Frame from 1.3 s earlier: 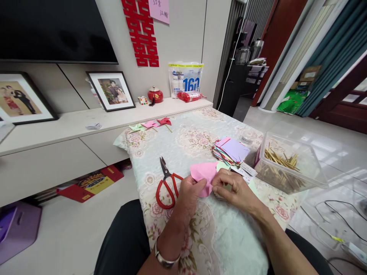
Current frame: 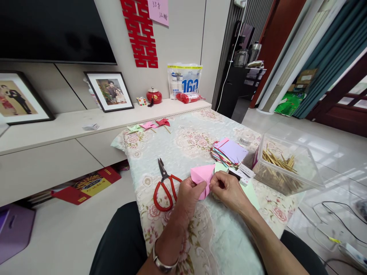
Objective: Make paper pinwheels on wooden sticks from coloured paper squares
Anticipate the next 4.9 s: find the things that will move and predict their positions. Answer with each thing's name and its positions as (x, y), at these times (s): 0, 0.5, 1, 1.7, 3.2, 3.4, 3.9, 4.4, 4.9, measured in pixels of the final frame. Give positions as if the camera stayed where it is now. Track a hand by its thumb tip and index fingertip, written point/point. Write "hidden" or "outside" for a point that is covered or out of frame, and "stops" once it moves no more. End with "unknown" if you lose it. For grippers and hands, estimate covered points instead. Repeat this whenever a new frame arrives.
pink paper pinwheel: (203, 177) (203, 178) (210, 183) (209, 190) (207, 180) (205, 183) (202, 184) stops
left hand: (207, 183)/(206, 184) (206, 183)/(206, 184) (209, 188)/(210, 188) (202, 194)/(209, 189) (208, 181)/(206, 180) (204, 181)/(203, 180) (203, 183)/(203, 183) (205, 186)/(204, 187) (207, 187)/(206, 188)
right hand: (214, 186)/(215, 190) (213, 186)/(214, 190) (230, 167)/(228, 158) (210, 194)/(202, 169) (210, 180)/(211, 161) (219, 174)/(218, 163) (214, 191)/(207, 194) (210, 193)/(212, 198) (212, 190)/(215, 195)

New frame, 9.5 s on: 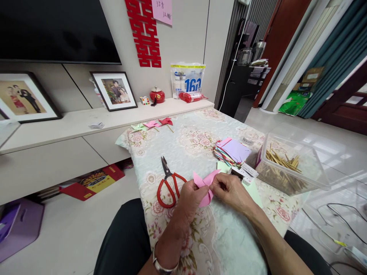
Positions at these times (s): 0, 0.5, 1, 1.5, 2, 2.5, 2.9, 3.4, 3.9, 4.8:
pink paper pinwheel: (206, 185) (208, 185) (208, 192) (210, 190) (211, 189) (212, 179) (209, 183) (207, 186) (205, 185) (204, 187)
left hand: (210, 187)/(209, 189) (207, 190)/(206, 192) (201, 196)/(198, 197) (205, 193)/(205, 194) (208, 189)/(209, 186) (219, 183)/(214, 180) (210, 181)/(209, 181) (208, 183)/(208, 183) (209, 185)/(207, 187) (210, 187)/(208, 190)
right hand: (214, 186)/(218, 192) (230, 172)/(229, 175) (213, 192)/(207, 167) (214, 192)/(204, 168) (215, 190)/(207, 165) (214, 181)/(214, 160) (219, 181)/(215, 167) (222, 194)/(213, 187) (214, 194)/(213, 196) (216, 189)/(217, 194)

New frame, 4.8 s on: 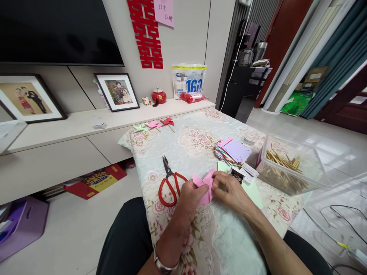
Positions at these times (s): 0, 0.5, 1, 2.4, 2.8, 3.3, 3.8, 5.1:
right hand: (216, 189)/(217, 193) (215, 189)/(217, 193) (216, 180)/(215, 164) (243, 174)/(239, 180) (238, 173)/(234, 178) (235, 174)/(232, 176) (234, 175)/(231, 177) (244, 169)/(243, 175)

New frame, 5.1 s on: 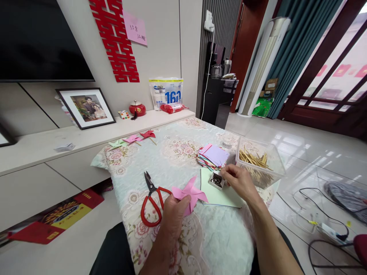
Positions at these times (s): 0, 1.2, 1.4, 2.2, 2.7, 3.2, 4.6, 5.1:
right hand: (223, 172)/(222, 177) (222, 177)/(215, 179) (219, 176)/(219, 182) (224, 179)/(220, 182) (222, 180)/(220, 183) (222, 176)/(221, 183) (218, 177)/(218, 181) (213, 175)/(218, 181)

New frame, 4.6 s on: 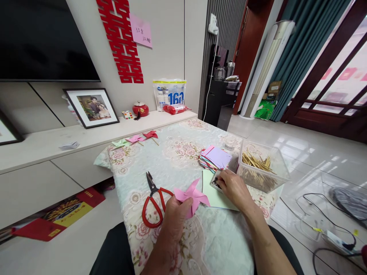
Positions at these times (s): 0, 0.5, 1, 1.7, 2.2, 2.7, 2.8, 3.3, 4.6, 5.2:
pink paper pinwheel: (192, 196) (191, 196) (184, 192) stops
small metal thumbtack: hidden (217, 179) (206, 188) (203, 180) (203, 187) (188, 196) (188, 197) (189, 197) stops
left hand: (194, 199)/(192, 199) (193, 198)/(191, 198) (187, 194)/(186, 194) (188, 193)/(186, 192) (187, 193)/(185, 193) (188, 193)/(189, 192) (190, 194)/(190, 190) (192, 195)/(191, 194) (190, 196)/(189, 197) (191, 196)/(191, 194)
right hand: (221, 179)/(220, 184) (216, 178)/(221, 183) (203, 185)/(208, 191) (205, 178)/(206, 180) (202, 187)/(203, 188) (192, 193)/(191, 201) (191, 193)/(190, 200) (189, 194)/(190, 199) (190, 192)/(192, 200) (189, 193)/(190, 196)

